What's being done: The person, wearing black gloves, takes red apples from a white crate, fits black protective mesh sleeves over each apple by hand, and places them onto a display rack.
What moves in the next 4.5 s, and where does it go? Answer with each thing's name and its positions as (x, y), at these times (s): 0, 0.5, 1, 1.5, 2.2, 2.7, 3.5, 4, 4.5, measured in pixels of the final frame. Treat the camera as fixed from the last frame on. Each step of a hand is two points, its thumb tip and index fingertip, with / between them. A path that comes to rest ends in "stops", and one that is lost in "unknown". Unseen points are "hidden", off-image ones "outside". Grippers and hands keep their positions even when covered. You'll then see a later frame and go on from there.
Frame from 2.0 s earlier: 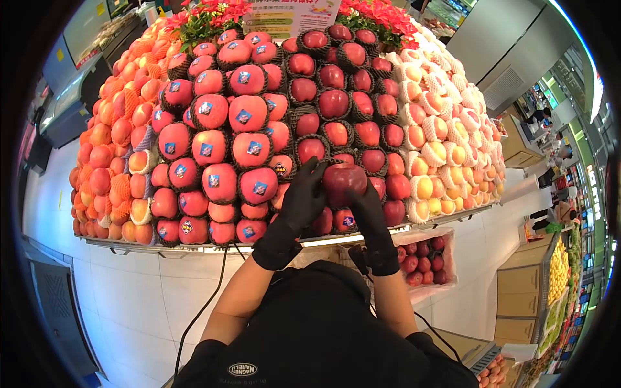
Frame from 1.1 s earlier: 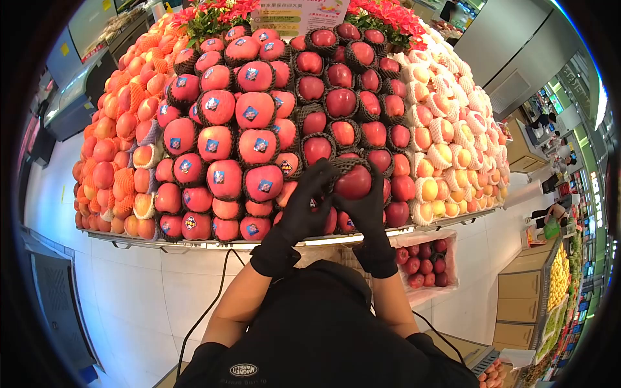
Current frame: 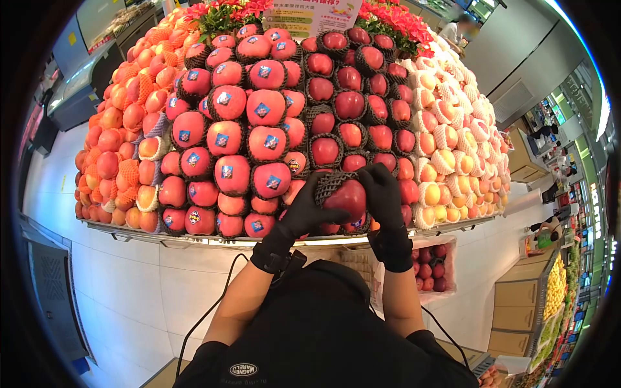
dark red apple: (344, 199) (332, 184) (328, 179) (328, 177) (327, 180) (328, 182) (357, 180) (353, 169) (314, 174)
black mesh sleeve: (332, 184) (330, 163) (328, 157) (328, 155) (324, 159) (327, 160) (341, 175) (363, 161) (311, 149)
left hand: (348, 218)/(336, 174) (328, 187)/(321, 166) (316, 180)/(323, 172) (323, 184)/(322, 168) (323, 192)/(318, 167) (304, 176)/(314, 169) (314, 174)/(320, 165) (326, 172)/(335, 164) (318, 199)/(304, 167)
right hand: (360, 175)/(360, 173) (365, 176)/(369, 163) (351, 185)/(355, 178) (351, 189)/(356, 180) (332, 190)/(339, 169) (332, 190)/(342, 169) (364, 182)/(359, 170) (341, 181)/(375, 156) (344, 197)/(361, 166)

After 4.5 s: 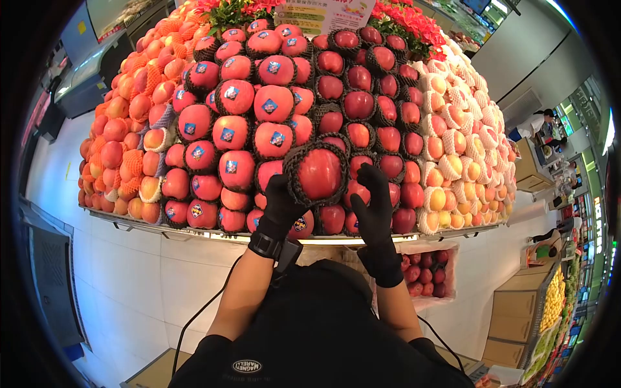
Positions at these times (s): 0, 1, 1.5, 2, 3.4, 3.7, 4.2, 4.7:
dark red apple: (319, 174) (353, 184) (353, 181) (378, 180) (405, 89) stops
black mesh sleeve: (317, 148) (368, 164) (346, 165) (373, 173) (401, 84) (405, 84) (403, 100) (403, 100)
left hand: (322, 199)/(310, 166) (352, 193)/(346, 168) (359, 188)/(342, 159) (371, 166)/(372, 160) (324, 181)/(324, 172) (334, 171)/(339, 166) (335, 170)/(344, 168) (337, 182)/(344, 180)
right hand: (349, 199)/(368, 168) (347, 199)/(370, 164) (355, 200)/(373, 156) (373, 195)/(394, 154) (412, 104)/(424, 73) (418, 112)/(427, 87) (415, 163)/(416, 156) (398, 193)/(400, 183)

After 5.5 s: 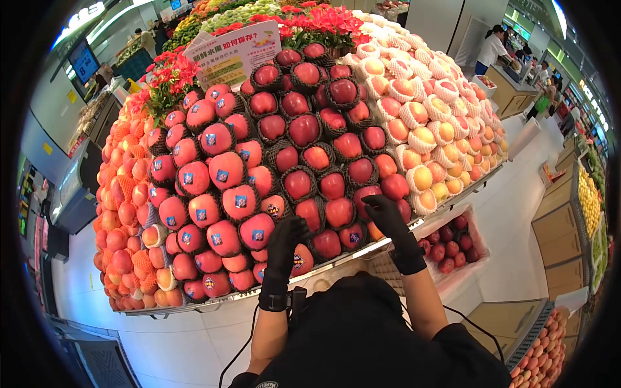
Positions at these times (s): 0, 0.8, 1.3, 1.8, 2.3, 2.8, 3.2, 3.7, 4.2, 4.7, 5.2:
red apple: (446, 265) (446, 265) (446, 265) (446, 265) (446, 265) (446, 265) (446, 265) (446, 265) (446, 265) (429, 242) (428, 249)
left hand: (292, 228)/(298, 219) (286, 231)/(292, 222) (290, 228)/(299, 222) (312, 214)/(321, 211) (350, 210)/(353, 219) (378, 211)/(376, 225) (387, 220)/(386, 227) (397, 232)/(402, 233) (392, 244)/(395, 241) (389, 255)/(392, 250) (393, 257)/(396, 251)
right hand: (367, 209)/(365, 199) (358, 206)/(357, 194) (368, 212)/(369, 213) (397, 209)/(401, 217) (434, 221)/(433, 220) (442, 251)/(441, 252) (436, 267)/(435, 269) (428, 268)/(431, 264) (426, 252)/(433, 244) (428, 247)/(431, 241) (419, 260)/(429, 248)

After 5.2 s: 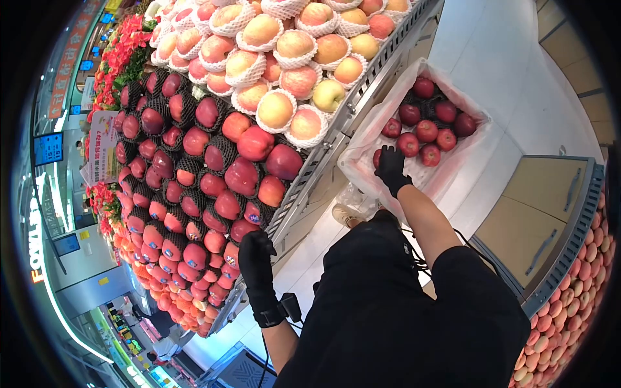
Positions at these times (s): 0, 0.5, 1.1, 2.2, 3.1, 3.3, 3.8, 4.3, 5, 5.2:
red apple: (379, 158) (388, 138) (334, 151) (197, 223) (182, 233) (186, 231) (177, 229) (170, 245) (173, 243) (167, 243)
left hand: (266, 244)/(265, 238) (264, 224)/(270, 222) (264, 217)/(268, 203) (204, 241)/(198, 221) (182, 242)/(181, 226) (182, 244)/(182, 228) (182, 243)/(180, 231) (171, 254)/(176, 234) (174, 254)/(173, 244) (175, 262)/(168, 247)
right hand: (379, 172)/(385, 151) (384, 146)/(394, 126) (347, 137)/(333, 124) (212, 218)/(213, 203) (179, 228)/(180, 216) (192, 228)/(189, 219) (176, 231)/(176, 212) (166, 246)/(166, 235) (169, 249)/(171, 226) (171, 248)/(166, 221)

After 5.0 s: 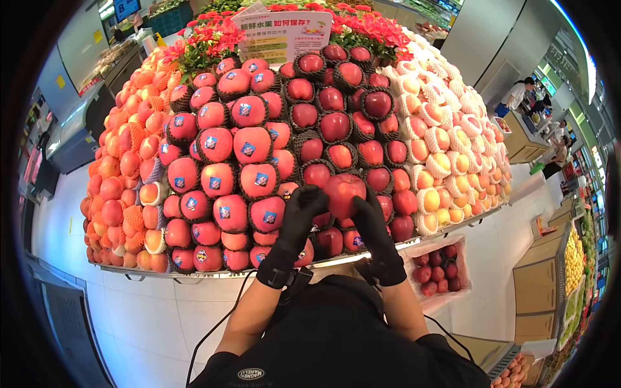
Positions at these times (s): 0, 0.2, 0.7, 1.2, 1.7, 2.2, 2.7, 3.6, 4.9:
red apple: (344, 194) (342, 188) (327, 194) (337, 204) (314, 197) (314, 205) (325, 208) (364, 221) (404, 229)
left hand: (322, 199)/(319, 189) (331, 209)/(326, 188) (339, 210)/(320, 180) (352, 230)/(329, 183) (343, 218)/(312, 187) (339, 219)/(323, 209) (339, 227)/(331, 212) (376, 237)/(362, 218) (404, 236)/(406, 230)
right hand: (354, 197)/(354, 182) (342, 195)/(357, 174) (352, 203)/(354, 184) (369, 204)/(361, 194) (370, 210)/(363, 205) (377, 223)/(371, 231) (401, 234)/(399, 247) (439, 256)/(435, 257) (440, 266)/(443, 262)

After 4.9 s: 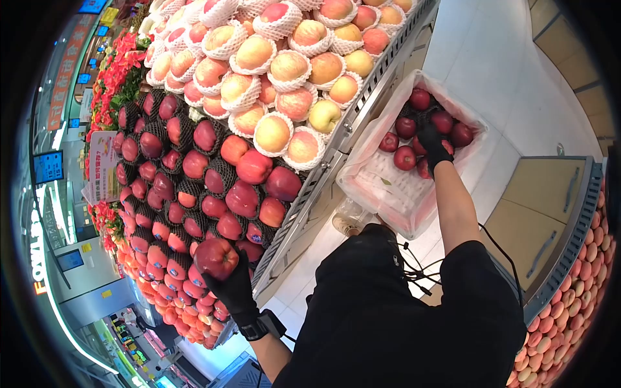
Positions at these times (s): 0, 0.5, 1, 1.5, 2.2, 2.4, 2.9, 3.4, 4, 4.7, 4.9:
red apple: (215, 258) (221, 259) (219, 257) (201, 261) (206, 255) (199, 261) (197, 264) (189, 273) (185, 282) (190, 284) (191, 281)
black mesh sleeve: (423, 118) (425, 117) (424, 121) (406, 98) (255, 154) (236, 182) (192, 224) (173, 257) (164, 282) (181, 275) (184, 276)
left hand: (233, 251)/(217, 257) (245, 253)/(213, 256) (241, 250)/(219, 254) (221, 255)/(203, 258) (220, 265)/(217, 261) (211, 270)/(205, 266) (203, 276)/(197, 263) (193, 287)/(187, 265) (191, 295)/(183, 275) (186, 298)/(188, 273) (188, 296)/(191, 271)
right hand: (419, 131)/(422, 121) (418, 131)/(419, 132) (423, 132)/(422, 127) (423, 122)/(415, 111) (275, 163)/(270, 154) (246, 183)/(237, 164) (198, 224)/(194, 219) (182, 259)/(174, 253) (165, 278)/(149, 269) (181, 274)/(177, 264) (184, 275)/(181, 264)

